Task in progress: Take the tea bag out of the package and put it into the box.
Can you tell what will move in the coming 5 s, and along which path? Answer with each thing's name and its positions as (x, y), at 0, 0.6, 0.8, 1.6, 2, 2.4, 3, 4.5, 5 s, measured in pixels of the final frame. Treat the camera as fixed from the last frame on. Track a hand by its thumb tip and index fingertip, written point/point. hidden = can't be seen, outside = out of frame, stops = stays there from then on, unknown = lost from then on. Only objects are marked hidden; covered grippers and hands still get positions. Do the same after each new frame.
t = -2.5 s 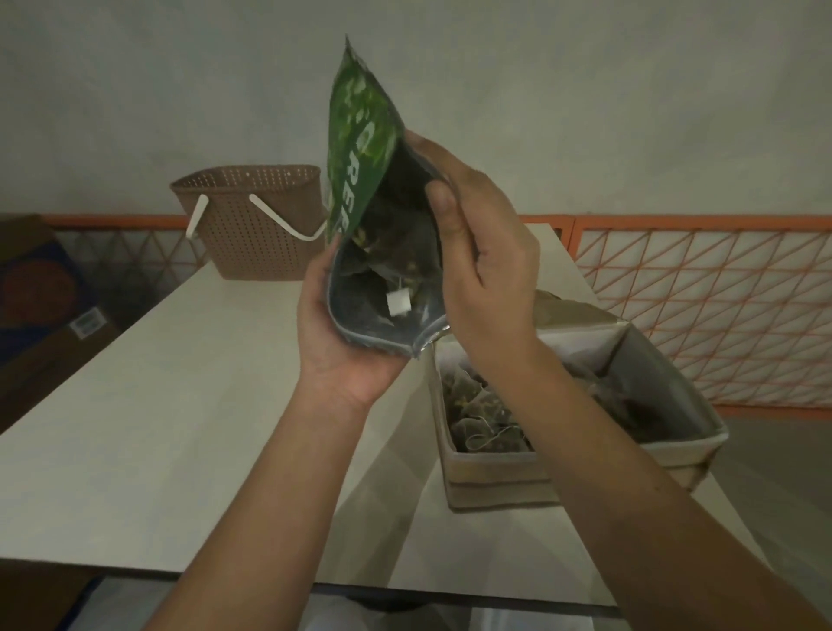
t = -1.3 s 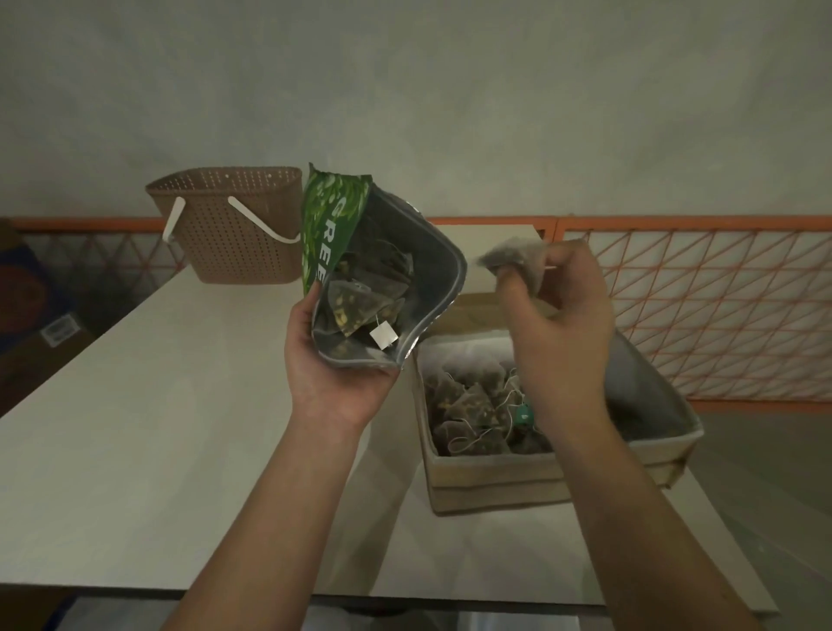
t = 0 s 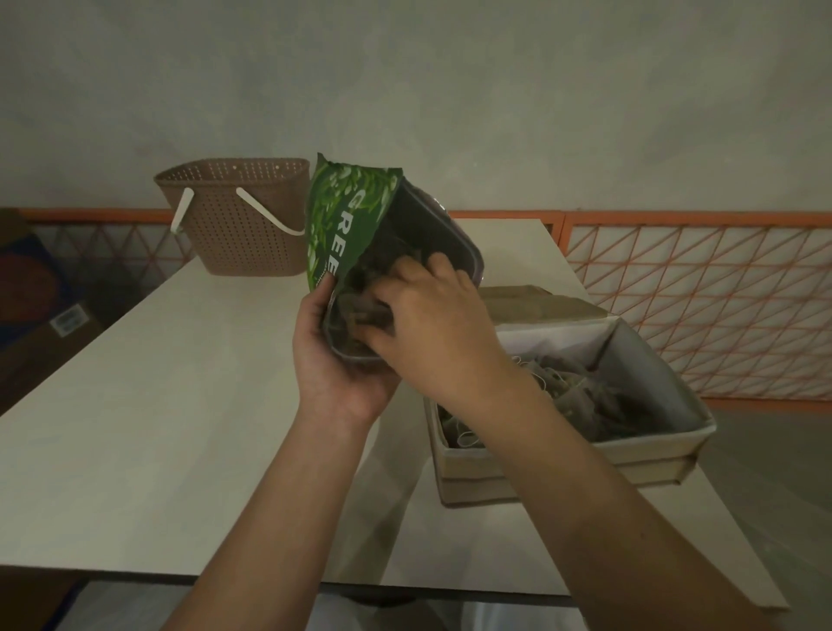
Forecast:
green tea pouch: (380, 247) (378, 261) (389, 261) (420, 256) (415, 243) (416, 244) (449, 244) (449, 239) (466, 244)
pyramid tea bag: (361, 310) (493, 270) (518, 315) hidden hidden hidden hidden hidden hidden
pyramid tea bag: hidden hidden hidden hidden hidden (436, 290) (612, 323) hidden hidden
pyramid tea bag: hidden hidden hidden hidden hidden hidden hidden (436, 278) (626, 283)
left hand: (337, 280)/(382, 262) (337, 278)/(376, 258) (349, 278)/(387, 257) (376, 266)/(408, 251) (378, 266)/(411, 253) (375, 269)/(417, 255) (403, 258)/(433, 242) (405, 263)/(446, 248) (422, 256)/(456, 241)
right hand: (352, 317)/(361, 285) (484, 273)/(503, 234) (510, 310)/(511, 293) (537, 290)/(527, 275) (402, 277)/(412, 254) (435, 295)/(442, 288) (594, 318)/(589, 298) (444, 280)/(450, 278) (636, 284)/(645, 268)

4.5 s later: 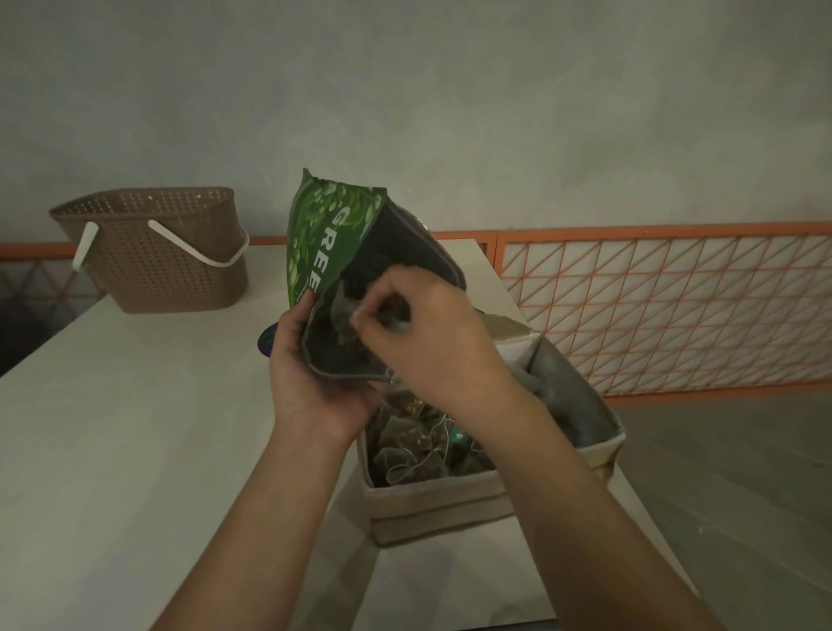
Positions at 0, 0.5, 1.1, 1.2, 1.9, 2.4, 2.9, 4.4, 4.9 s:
green tea pouch: (364, 271) (382, 274) (385, 275) (382, 275) (368, 279) (364, 274) (363, 276) (338, 278) (343, 270)
pyramid tea bag: (347, 312) (533, 305) hidden hidden hidden hidden hidden hidden hidden
pyramid tea bag: hidden (387, 330) (389, 331) (386, 331) (377, 345) (458, 345) hidden hidden hidden
pyramid tea bag: hidden hidden hidden hidden hidden (375, 349) (374, 350) (445, 450) hidden
left hand: (319, 297)/(363, 279) (336, 289)/(373, 271) (339, 291)/(376, 275) (334, 292)/(374, 273) (328, 299)/(369, 283) (321, 294)/(359, 275) (324, 295)/(359, 278) (302, 299)/(341, 274) (307, 288)/(357, 271)
right hand: (356, 314)/(362, 311) (542, 306)/(548, 291) (496, 341)/(492, 334) (479, 323)/(481, 313) (383, 345)/(392, 341) (479, 346)/(485, 331) (469, 383)/(464, 373) (432, 432)/(427, 431) (408, 246)/(400, 231)

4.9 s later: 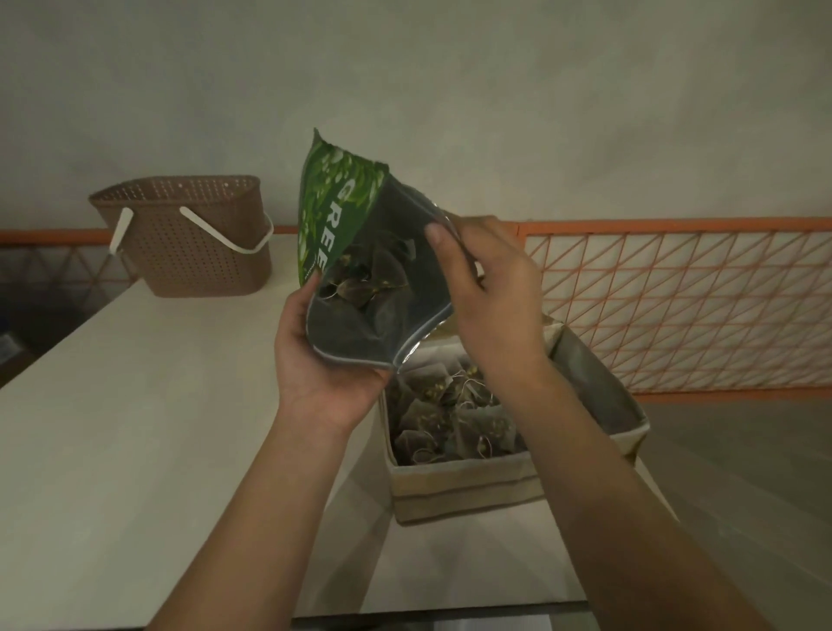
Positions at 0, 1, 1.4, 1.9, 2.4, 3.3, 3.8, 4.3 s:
green tea pouch: (372, 254) (363, 246) (366, 252) (381, 257) (384, 253) (380, 255) (393, 254) (393, 256)
pyramid tea bag: hidden (370, 316) (393, 326) (526, 314) (519, 387) hidden hidden hidden
pyramid tea bag: hidden hidden hidden (375, 326) (376, 325) (400, 312) (521, 352) (465, 440)
left hand: (337, 270)/(384, 256) (329, 261)/(380, 250) (333, 273)/(379, 261) (341, 274)/(372, 255) (345, 270)/(378, 250) (340, 276)/(385, 262) (355, 277)/(388, 256) (357, 277)/(389, 260)
right hand: (437, 230)/(429, 215) (395, 283)/(415, 259) (384, 329)/(400, 320) (534, 302)/(539, 307) (503, 388)/(487, 385) (409, 316)/(413, 317) (512, 349)/(524, 338) (447, 436)/(448, 438)

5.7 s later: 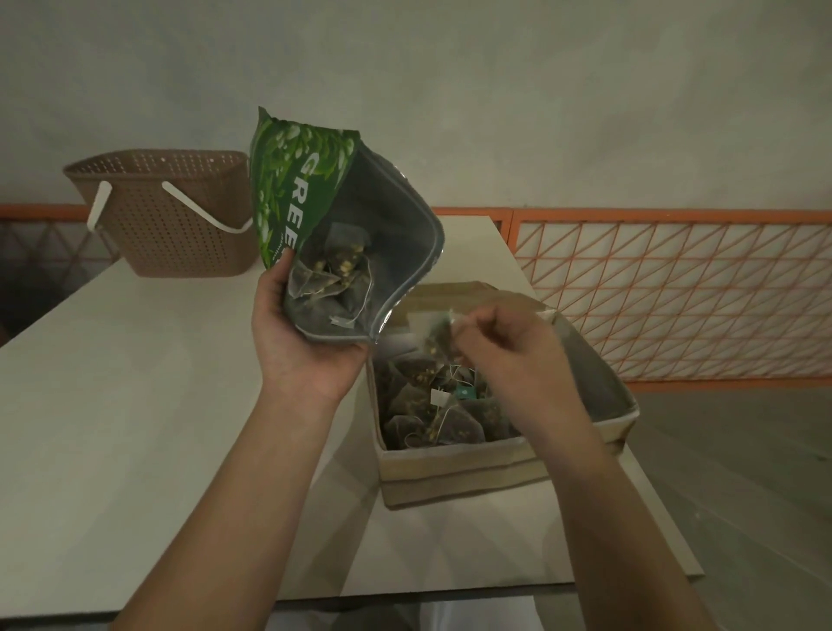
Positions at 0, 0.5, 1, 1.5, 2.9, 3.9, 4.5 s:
pyramid tea bag: (439, 336) (413, 418) hidden hidden hidden hidden hidden
pyramid tea bag: (311, 282) (305, 284) (305, 286) (329, 286) (414, 373) hidden hidden
pyramid tea bag: (346, 260) (341, 261) (340, 260) hidden (339, 260) (342, 264) (421, 357)
left hand: (306, 250)/(345, 229) (299, 249)/(341, 226) (295, 248)/(340, 225) (314, 253)/(357, 243) (298, 255)/(339, 235) (300, 261)/(344, 243) (309, 258)/(349, 236)
right hand: (451, 329)/(450, 333) (391, 419)/(388, 421) (398, 365)/(401, 378) (303, 275)/(316, 259) (418, 360)/(410, 359) (351, 359)/(344, 345) (491, 193)/(479, 188)

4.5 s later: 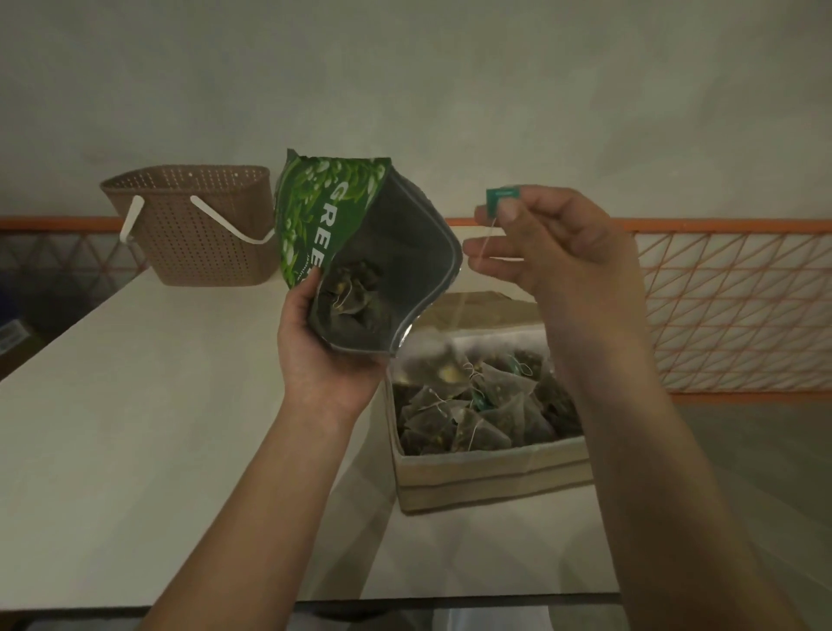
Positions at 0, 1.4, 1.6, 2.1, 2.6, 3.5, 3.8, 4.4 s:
green tea pouch: (363, 250) (385, 252) (387, 251) (378, 250) (371, 240) (375, 223) (377, 243) (371, 246)
pyramid tea bag: (439, 364) (521, 414) hidden hidden hidden hidden hidden hidden
pyramid tea bag: hidden hidden hidden hidden hidden (366, 308) (363, 317) (377, 324)
left hand: (331, 268)/(368, 247) (352, 269)/(391, 246) (354, 266)/(393, 245) (344, 263)/(388, 245) (335, 248)/(386, 234) (349, 244)/(398, 231) (336, 264)/(379, 249) (333, 268)/(378, 254)
right hand: (507, 207)/(496, 202) (509, 430)/(506, 423) (507, 369)/(516, 366) (477, 349)/(495, 378) (447, 223)/(422, 207) (460, 236)/(440, 211) (418, 281)/(456, 242) (409, 290)/(413, 272)

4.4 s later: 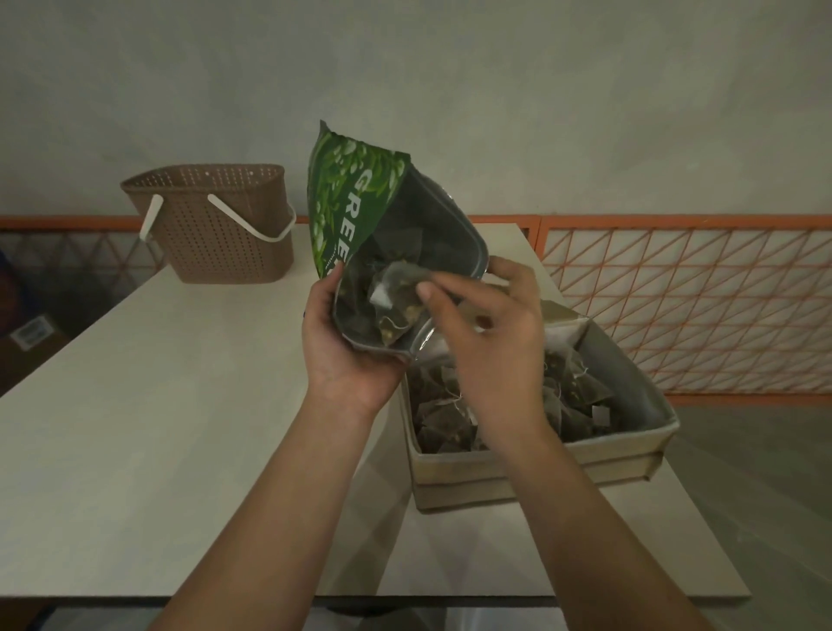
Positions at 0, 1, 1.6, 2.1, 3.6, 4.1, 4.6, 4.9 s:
pyramid tea bag: (403, 286) (494, 379) hidden hidden hidden hidden hidden hidden
pyramid tea bag: (394, 323) (391, 315) (404, 322) (444, 349) hidden hidden hidden hidden
pyramid tea bag: hidden (397, 284) (395, 285) (383, 292) (411, 292) (502, 335) hidden hidden
right hand: (427, 288)/(431, 271) (475, 361)/(463, 353) (472, 289)/(463, 289) (476, 277)/(463, 269) (431, 290)/(433, 286) (509, 326)/(506, 327) (485, 324)/(469, 324) (385, 305)/(377, 286)

